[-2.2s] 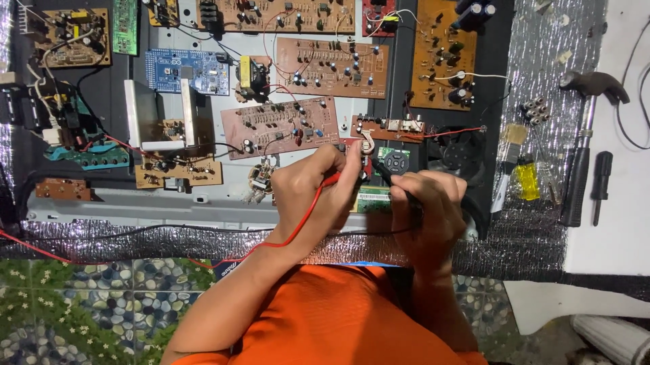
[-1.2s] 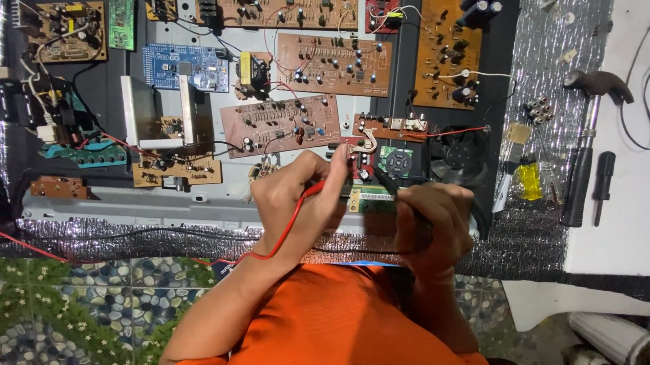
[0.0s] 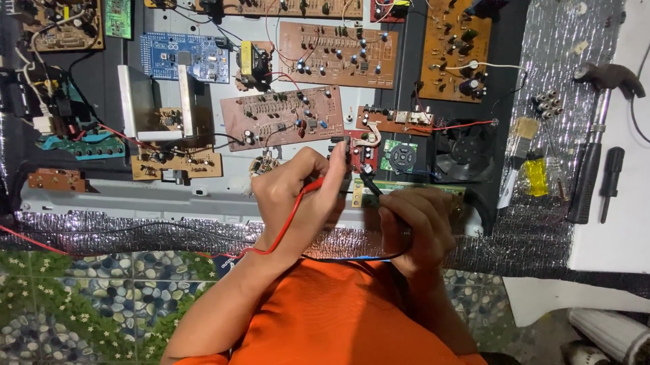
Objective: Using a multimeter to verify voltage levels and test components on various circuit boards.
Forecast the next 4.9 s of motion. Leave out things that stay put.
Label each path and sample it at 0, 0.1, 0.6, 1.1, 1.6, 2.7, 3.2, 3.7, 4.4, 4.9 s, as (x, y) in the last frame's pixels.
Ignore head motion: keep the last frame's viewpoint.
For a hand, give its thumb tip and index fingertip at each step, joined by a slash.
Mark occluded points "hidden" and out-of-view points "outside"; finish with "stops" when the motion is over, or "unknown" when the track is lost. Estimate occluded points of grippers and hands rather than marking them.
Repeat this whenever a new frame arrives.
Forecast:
red multimeter probe: (316, 184) (316, 183) (315, 181) (318, 197) (326, 195) (294, 175) (304, 155) (320, 141) (373, 124) (365, 125)
black multimeter probe: (377, 192) (377, 192) (375, 192) (402, 216) (409, 200) (411, 168) (405, 164) (417, 156) (425, 152) (426, 147)
left hand: (338, 143)/(326, 189) (337, 143)/(325, 189) (337, 142)/(323, 188) (344, 163)/(329, 191) (352, 158)/(337, 189) (306, 134)/(295, 169) (322, 115)/(311, 148) (344, 99)/(328, 138) (405, 87)/(381, 125) (394, 85)/(374, 124)
right hand: (380, 207)/(382, 197) (380, 208)/(382, 198) (379, 211)/(380, 200) (402, 233)/(409, 228) (406, 219)/(415, 218) (412, 189)/(418, 182) (404, 189)/(410, 180) (417, 181)/(425, 174) (418, 176)/(426, 166) (419, 171)/(428, 159)

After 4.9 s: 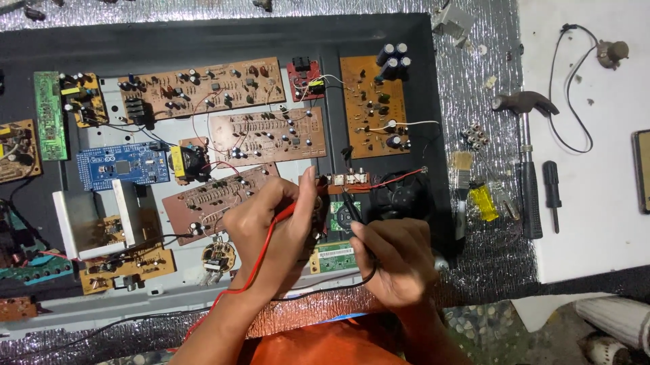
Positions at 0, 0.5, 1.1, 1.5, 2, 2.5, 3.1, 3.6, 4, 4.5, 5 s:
red multimeter probe: (289, 210) (289, 207) (296, 206) (296, 207) (283, 235) (236, 312) (218, 280) (71, 279) (39, 317) (89, 327) (137, 336)
black multimeter probe: (354, 214) (352, 211) (352, 210) (352, 210) (354, 226) (346, 280) (402, 255) (482, 215) hidden hidden hidden
black digital multimeter: hidden hidden hidden hidden hidden hidden hidden (79, 211) (79, 211) (191, 112) outside
left hand: (307, 173)/(298, 207) (307, 170)/(296, 204) (317, 170)/(306, 200) (316, 170)/(305, 202) (306, 192)/(295, 229) (219, 298)/(231, 325) (229, 229)/(217, 266) outside/(31, 291) outside/(7, 332) unknown
right hand: (354, 236)/(356, 226) (352, 232)/(353, 221) (351, 232)/(353, 222) (352, 233)/(355, 224) (357, 252)/(357, 242) (346, 303)/(350, 294) (382, 228)/(382, 229) (474, 203)/(448, 208) (246, 129)/(215, 87) (188, 80)/(181, 77) outside

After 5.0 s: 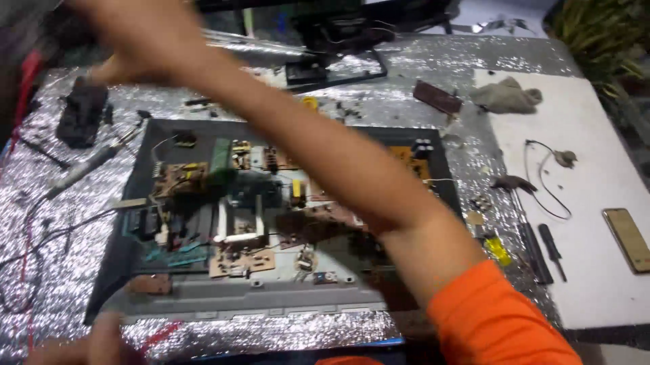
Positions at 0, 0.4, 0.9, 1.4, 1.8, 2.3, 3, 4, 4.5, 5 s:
red multimeter probe: (154, 340) (214, 109) (278, 87) (264, 94) (271, 102) (282, 116) (288, 133) (288, 132) (289, 133) (283, 135)
black multimeter probe: hidden hidden hidden hidden hidden (362, 111) (331, 120) (320, 128) stops
black digital multimeter: (63, 30) (320, 9) (317, 51) (375, 73) (386, 88) stops
left hand: (116, 299)/(117, 334) (241, 87)/(237, 111) (296, 77)/(289, 101) (281, 83)/(277, 106) (286, 90)/(281, 109) (298, 105)/(291, 126) (296, 121)/(290, 139) stops
right hand: (105, 74)/(100, 26) (323, 40)/(342, 5) (313, 65)/(333, 44) (357, 84)/(393, 66) (373, 83)/(395, 79) (358, 91)/(352, 108) (326, 109)/(325, 120) (317, 112)/(319, 125) stops

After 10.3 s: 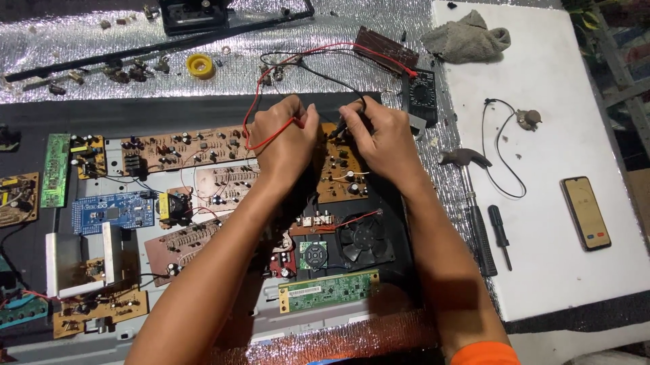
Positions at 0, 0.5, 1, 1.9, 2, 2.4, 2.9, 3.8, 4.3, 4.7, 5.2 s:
black multimeter probe: (342, 124) (342, 126) (342, 125) (341, 125) (341, 126) (340, 125) (339, 127) (342, 124) (343, 124) (347, 118) (352, 108)

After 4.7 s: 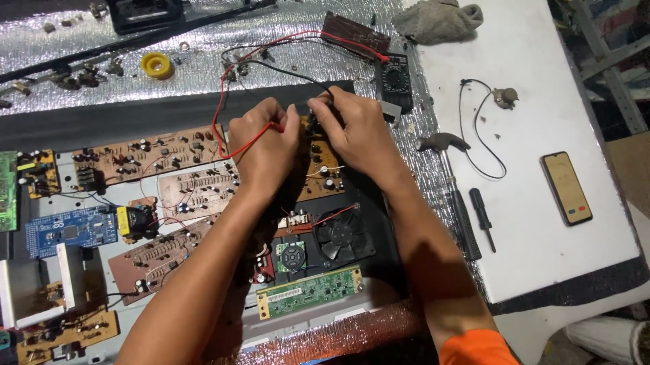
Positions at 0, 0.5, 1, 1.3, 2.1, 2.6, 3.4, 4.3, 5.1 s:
black multimeter probe: (316, 112) (320, 100) (324, 99) (325, 99) (322, 100) (321, 103) (322, 103) stops

